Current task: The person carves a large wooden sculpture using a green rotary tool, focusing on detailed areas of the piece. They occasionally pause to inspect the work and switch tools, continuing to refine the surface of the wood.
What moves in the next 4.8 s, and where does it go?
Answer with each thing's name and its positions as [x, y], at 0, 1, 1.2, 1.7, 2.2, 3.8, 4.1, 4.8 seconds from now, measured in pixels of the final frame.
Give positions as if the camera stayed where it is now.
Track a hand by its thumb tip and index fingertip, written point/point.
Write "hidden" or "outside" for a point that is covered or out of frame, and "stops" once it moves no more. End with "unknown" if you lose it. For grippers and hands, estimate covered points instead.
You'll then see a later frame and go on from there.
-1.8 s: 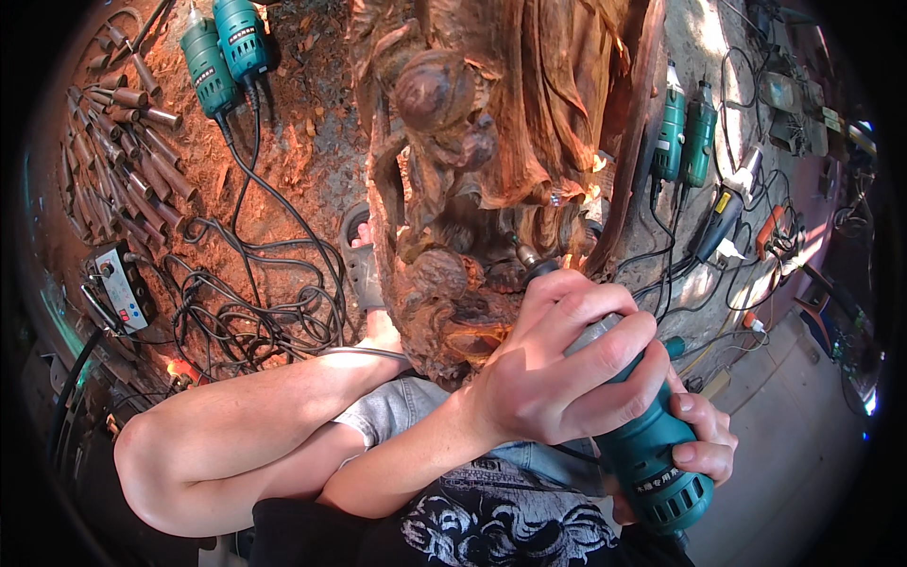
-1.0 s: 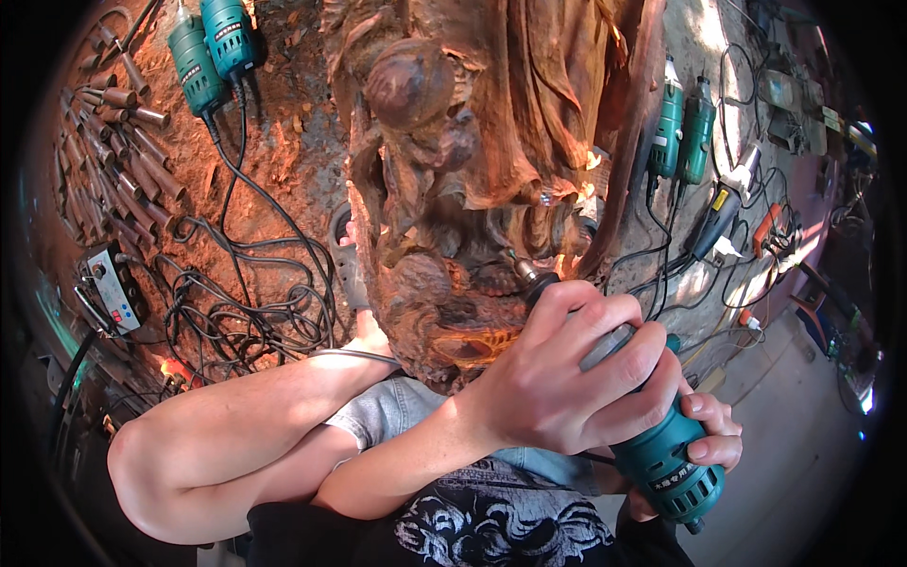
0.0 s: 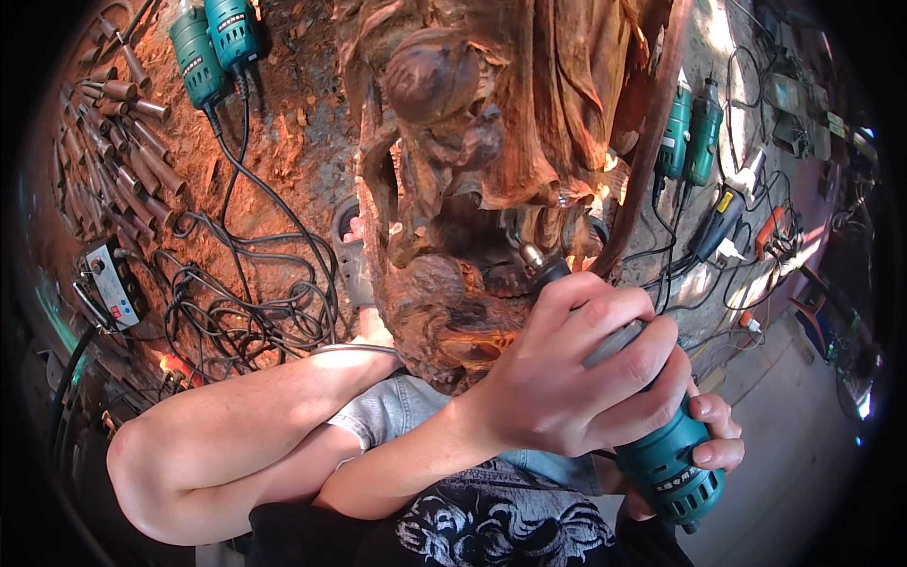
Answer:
green rotary carving tool: [643, 417] [636, 416] [632, 416] [602, 449] [584, 440] [475, 541] [477, 542] [478, 552]
left hand: [645, 385]/[675, 362] [635, 375]/[666, 358] [632, 355]/[665, 353] [618, 400]/[648, 405] [587, 383]/[620, 387] [528, 457]/[529, 538] [519, 465]/[521, 541] [530, 482]/[525, 550]
right hand: [598, 515]/[685, 462] [632, 477]/[669, 455] [637, 468]/[661, 456] [593, 485]/[646, 466] [601, 466]/[646, 428] unknown

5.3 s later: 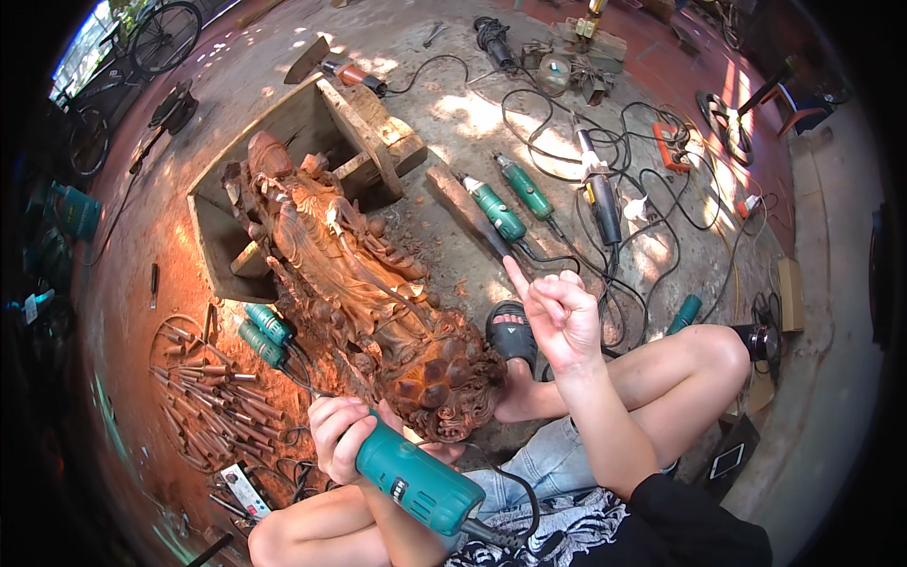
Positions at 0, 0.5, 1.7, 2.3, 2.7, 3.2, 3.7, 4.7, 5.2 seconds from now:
green rotary carving tool: [400, 469] [397, 464] [406, 458] [410, 457] [415, 455] [413, 455] [414, 453] [435, 452] [529, 420]
left hand: [387, 399]/[370, 418] [383, 396]/[367, 413] [387, 394]/[377, 411] [391, 393]/[383, 408] [390, 394]/[383, 409] [392, 393]/[385, 408] [396, 393]/[385, 406] [422, 401]/[412, 402] [516, 401]/[513, 381]
right hand: [539, 290]/[576, 307] [535, 300]/[566, 309] [530, 309]/[540, 219] [621, 253]/[538, 218] [579, 251]/[567, 277] [538, 289]/[570, 296] [541, 284]/[566, 297] [552, 306]/[539, 219] [617, 482]/[575, 429]

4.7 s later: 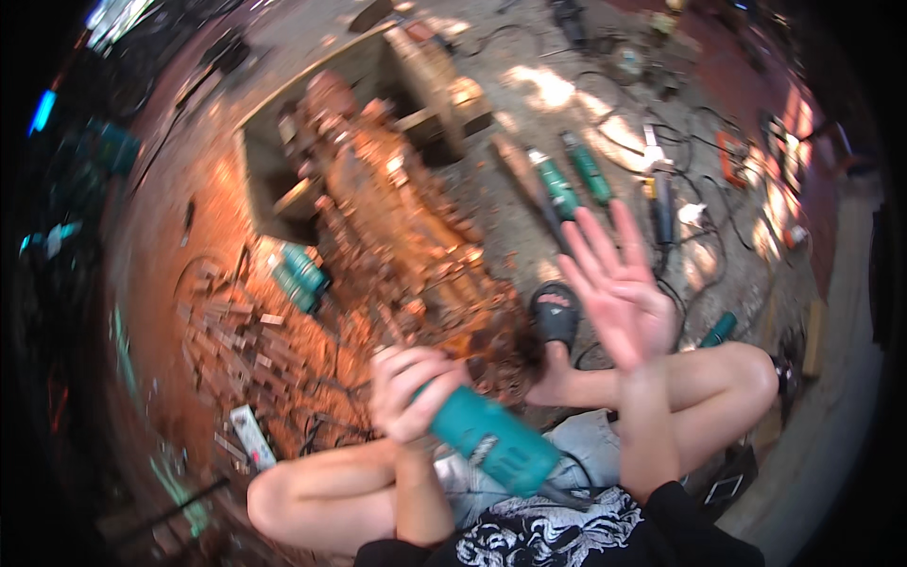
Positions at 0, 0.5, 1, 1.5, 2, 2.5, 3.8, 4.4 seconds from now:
green rotary carving tool: [475, 428] [573, 409] [548, 394] [526, 420] [522, 417] [528, 400] [515, 415] [514, 412]
left hand: [469, 371]/[462, 372] [562, 387]/[566, 365] [538, 375]/[544, 353] [512, 370]/[517, 367] [518, 394]/[519, 373] [523, 385]/[517, 363] [506, 382]/[503, 367] [501, 373]/[501, 366]
right hand: [620, 296]/[617, 204] [644, 487]/[617, 426] [667, 382]/[642, 387] [628, 262]/[652, 285] [627, 261]/[648, 284] [629, 247]/[648, 266] [630, 261]/[654, 282] [621, 266]/[644, 283]

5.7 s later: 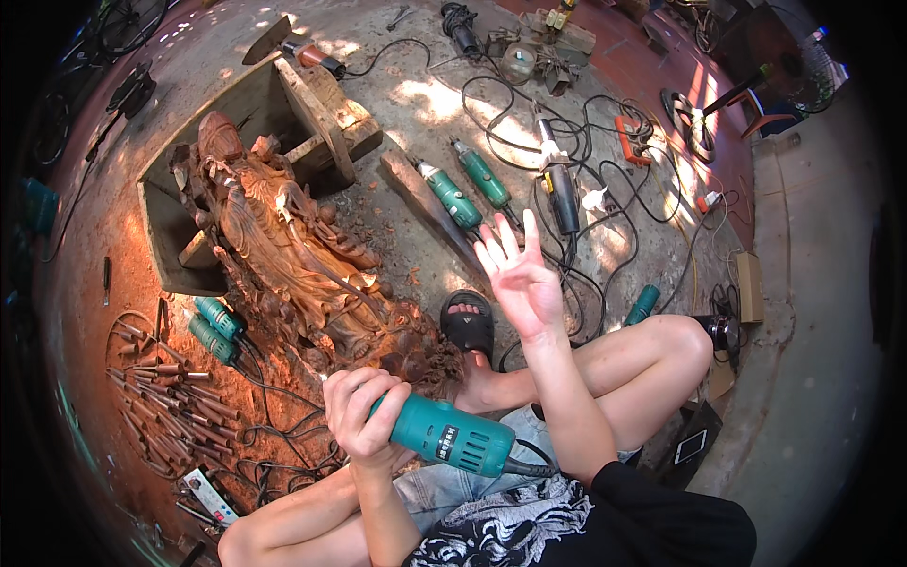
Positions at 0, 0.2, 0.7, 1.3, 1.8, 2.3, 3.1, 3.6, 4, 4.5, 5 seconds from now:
green rotary carving tool: [432, 430] [429, 429] [430, 428] [431, 430] [433, 430] [449, 427] [454, 402] [431, 385] [430, 384] [433, 385] [439, 386]
left hand: [408, 391]/[404, 387] [406, 391]/[403, 387] [406, 388]/[404, 387] [407, 388]/[405, 388] [412, 394]/[405, 388] [435, 408]/[429, 385] [448, 383]/[442, 360] [432, 363]/[420, 343] stops
right hand: [527, 259]/[524, 203] [593, 238]/[524, 206] [516, 268]/[541, 279] [516, 265]/[542, 279] [515, 276]/[538, 275] [544, 301]/[520, 255] [533, 464]/[488, 418] [485, 424]/[476, 357] [450, 458]/[440, 419] [467, 449]/[459, 408] [477, 447]/[471, 404]

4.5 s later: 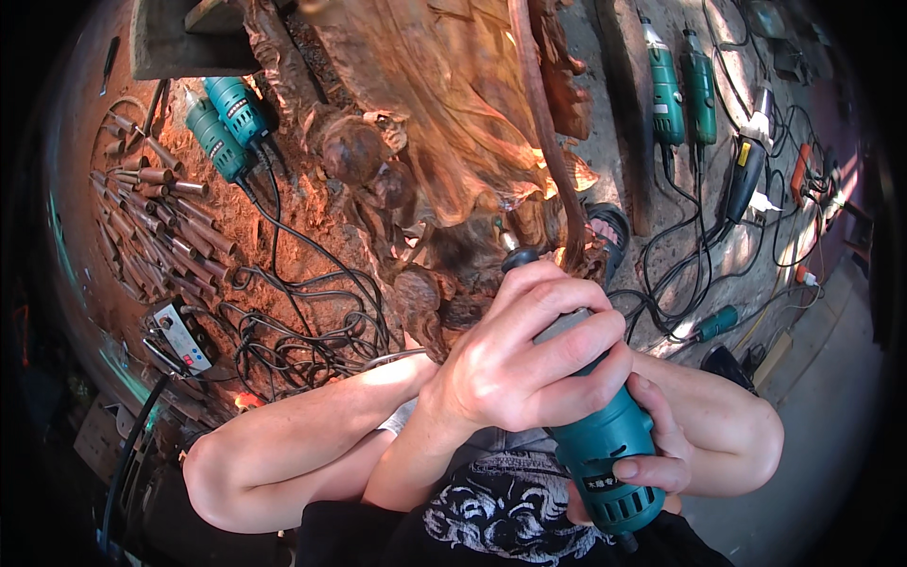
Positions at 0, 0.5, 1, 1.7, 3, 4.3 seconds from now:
green rotary carving tool: [592, 405] [599, 411] [602, 415] [608, 401] [627, 403] [628, 409]
left hand: [597, 367]/[620, 354] [600, 373]/[626, 354] [601, 384]/[624, 359] [605, 378]/[629, 350] [625, 370]/[642, 347] [624, 382]/[644, 344]
right hand: [579, 493]/[616, 469] [587, 489]/[627, 465] [586, 494]/[629, 467] [593, 479]/[627, 449] [638, 459]/[671, 415] [652, 428]/[659, 438]

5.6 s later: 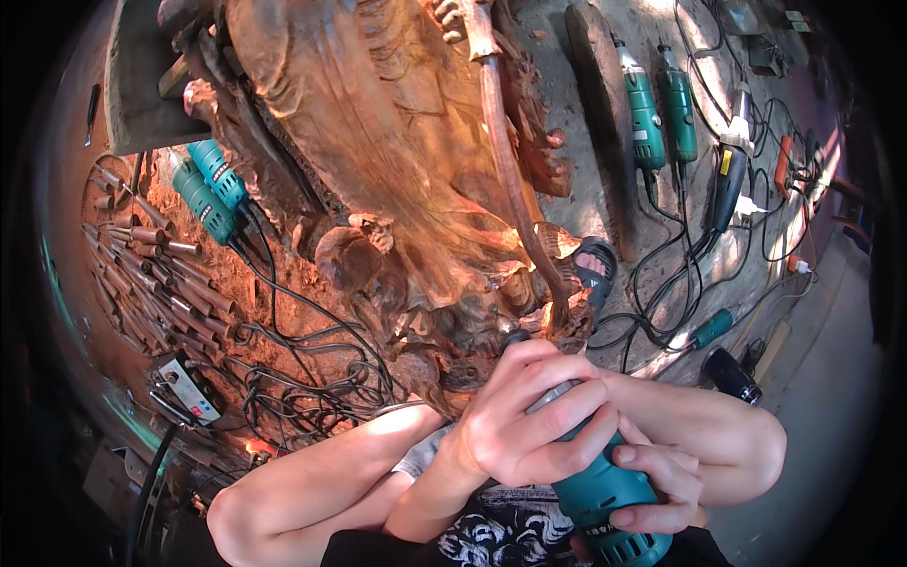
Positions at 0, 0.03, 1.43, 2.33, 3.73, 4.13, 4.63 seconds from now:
green rotary carving tool: [588, 468] [587, 467] [584, 459] [586, 464] [585, 506] [543, 515] [185, 352]
left hand: [598, 409]/[608, 412] [597, 408]/[608, 413] [590, 391]/[607, 407] [585, 433]/[602, 408] [603, 459]/[622, 484] [544, 515]/[561, 512] [160, 341]/[169, 323]
right hand: [581, 502]/[600, 451] [575, 501]/[603, 454] [546, 504]/[594, 543] [586, 506]/[648, 510] [611, 566]/[623, 524] [592, 544]/[602, 511] [603, 452]/[613, 419]

